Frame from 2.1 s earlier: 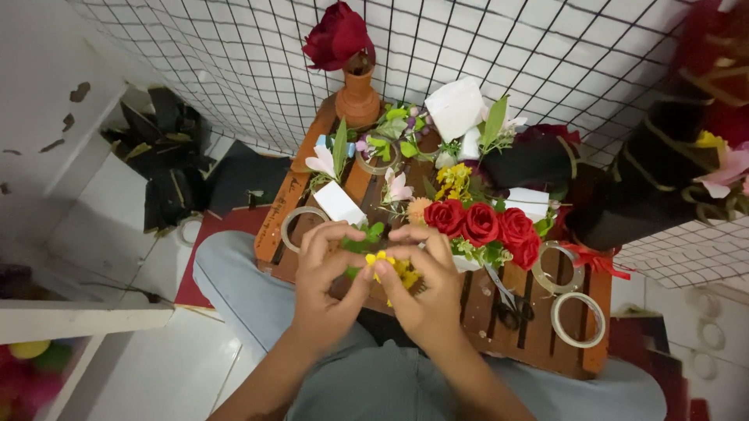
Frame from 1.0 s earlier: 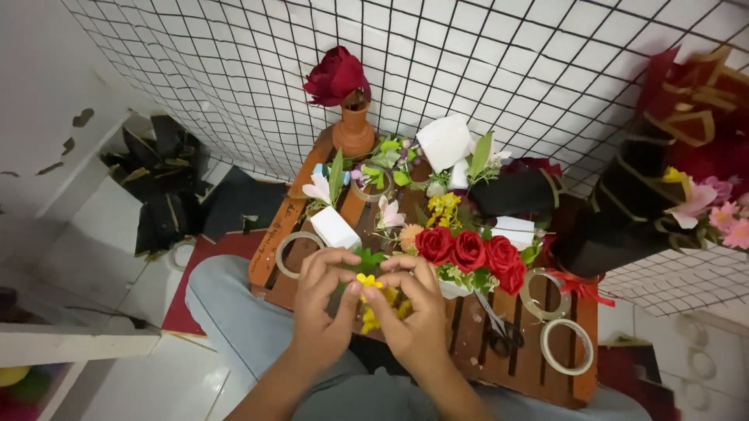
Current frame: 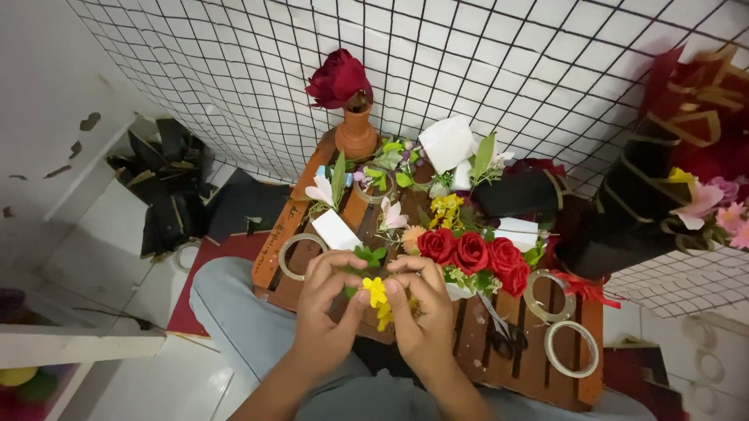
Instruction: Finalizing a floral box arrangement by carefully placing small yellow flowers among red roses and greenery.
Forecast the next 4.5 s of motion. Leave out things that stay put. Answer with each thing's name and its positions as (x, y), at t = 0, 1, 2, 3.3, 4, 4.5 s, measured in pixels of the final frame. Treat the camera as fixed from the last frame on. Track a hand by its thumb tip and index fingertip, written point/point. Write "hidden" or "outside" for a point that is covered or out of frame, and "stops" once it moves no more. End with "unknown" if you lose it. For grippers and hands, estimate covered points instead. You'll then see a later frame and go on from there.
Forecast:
right hand: (392, 281)/(382, 290) (378, 292)/(380, 302) (389, 287)/(384, 296) (388, 289)/(382, 294) (380, 293)/(379, 302) (379, 292)/(378, 290)

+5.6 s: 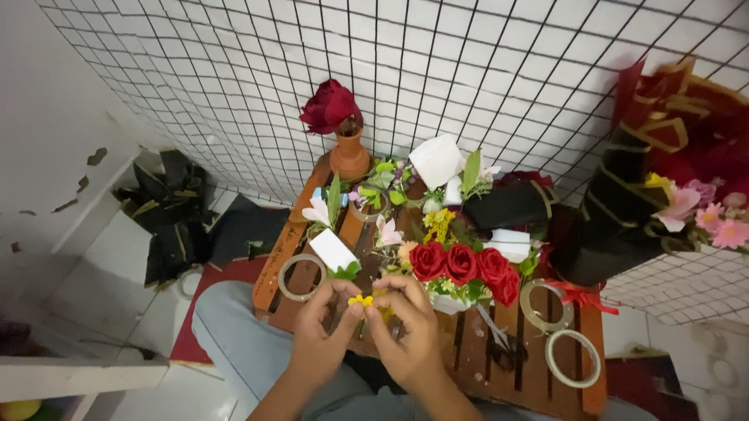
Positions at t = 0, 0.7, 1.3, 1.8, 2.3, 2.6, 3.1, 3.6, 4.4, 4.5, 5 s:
left hand: (359, 299)/(361, 298) (363, 304)/(365, 312) (363, 303)/(370, 303) (362, 302)/(366, 304) (368, 301)/(368, 306) (369, 304)/(368, 309) (365, 307)/(363, 307) (373, 317)/(369, 308) (358, 299)/(364, 305) (366, 300)/(366, 310) (362, 297)/(360, 315)
right hand: (370, 304)/(369, 309) (379, 302)/(374, 311) (377, 300)/(376, 305) (378, 300)/(373, 302) (385, 297)/(373, 301) (373, 303)/(376, 307) (366, 305)/(370, 302) (380, 295)/(380, 301) (377, 297)/(376, 300) (375, 299)/(373, 302) (369, 301)/(372, 302)

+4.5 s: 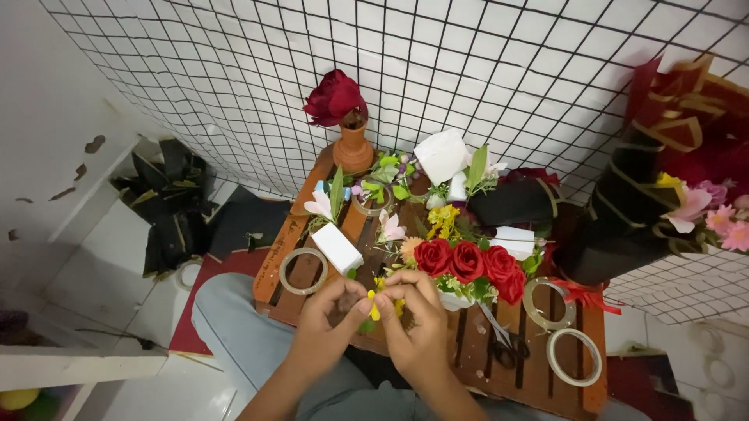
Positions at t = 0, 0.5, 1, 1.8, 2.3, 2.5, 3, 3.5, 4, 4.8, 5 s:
left hand: (371, 297)/(370, 307) (367, 293)/(364, 312) (370, 299)/(368, 308) (362, 297)/(359, 307) (364, 297)/(365, 305) (362, 295)/(366, 303) (372, 299)/(372, 302) (374, 307)/(365, 296) (362, 301)/(355, 293) (368, 304)/(361, 295) (361, 300)/(355, 290)
right hand: (381, 296)/(378, 299) (375, 299)/(376, 299) (380, 297)/(379, 299) (377, 302)/(369, 299) (369, 307)/(370, 294) (372, 305)/(371, 288) (369, 304)/(369, 293) (386, 296)/(379, 293) (393, 297)/(392, 280) (379, 305)/(384, 280) (384, 302)/(390, 281)

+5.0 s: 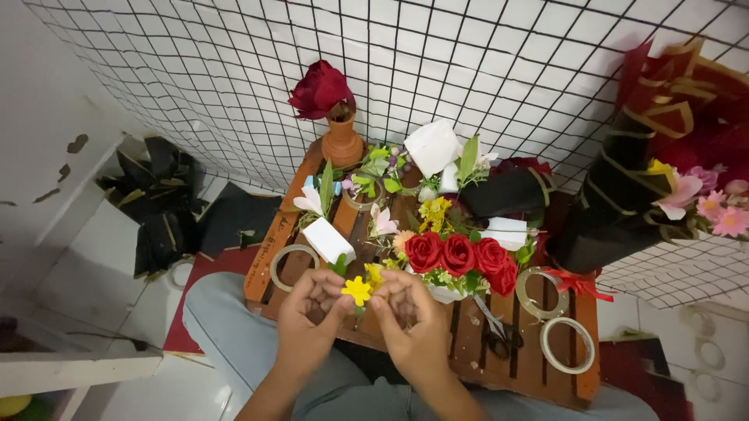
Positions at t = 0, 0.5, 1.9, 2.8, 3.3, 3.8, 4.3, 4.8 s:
yellow artificial flower sprig with green leaves: (360, 289) (364, 302) (363, 306) (360, 304) (359, 300) (357, 300) (358, 306) (365, 312)
left hand: (350, 296)/(344, 286) (355, 301)/(353, 286) (356, 302)/(349, 315) (352, 301)/(347, 313) (349, 297)/(345, 309) (347, 296)/(338, 312) (353, 298)/(349, 312) (361, 304)/(354, 319)
right hand: (374, 298)/(379, 276) (364, 302)/(360, 307) (377, 295)/(369, 297) (372, 298)/(366, 305) (376, 296)/(370, 299) (377, 296)/(371, 299) (360, 304)/(361, 314) (375, 295)/(372, 309)

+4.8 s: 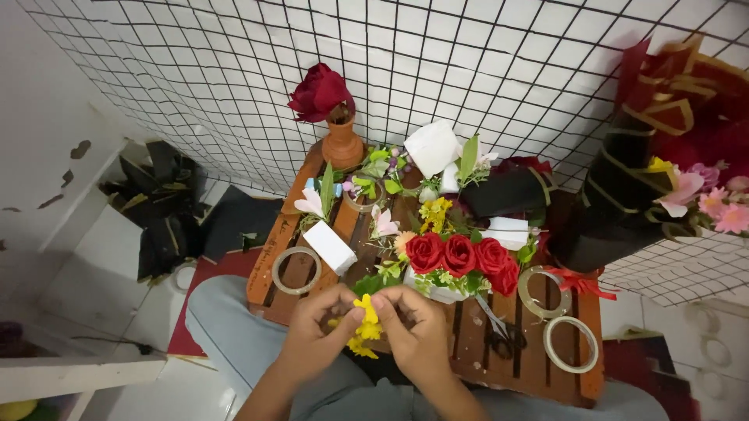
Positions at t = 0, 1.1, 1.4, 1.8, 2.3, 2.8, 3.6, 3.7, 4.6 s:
yellow artificial flower sprig with green leaves: (366, 315) (350, 315) (327, 315) (318, 331) (317, 326) (345, 284) (366, 304) (367, 308) (348, 293)
left hand: (362, 306)/(355, 321) (343, 298)/(345, 311) (314, 297)/(317, 311) (303, 285)/(311, 292) (288, 273)/(293, 288) (277, 272)/(284, 253) (357, 304)/(356, 292) (352, 305)/(355, 292) (350, 296)/(350, 282)
right hand: (376, 298)/(373, 312) (360, 306)/(363, 278) (372, 310)/(348, 287) (349, 317)/(334, 290) (337, 331)/(338, 282) (359, 309)/(350, 312) (362, 305)/(361, 323) (365, 309)/(367, 323) (376, 306)/(370, 314)

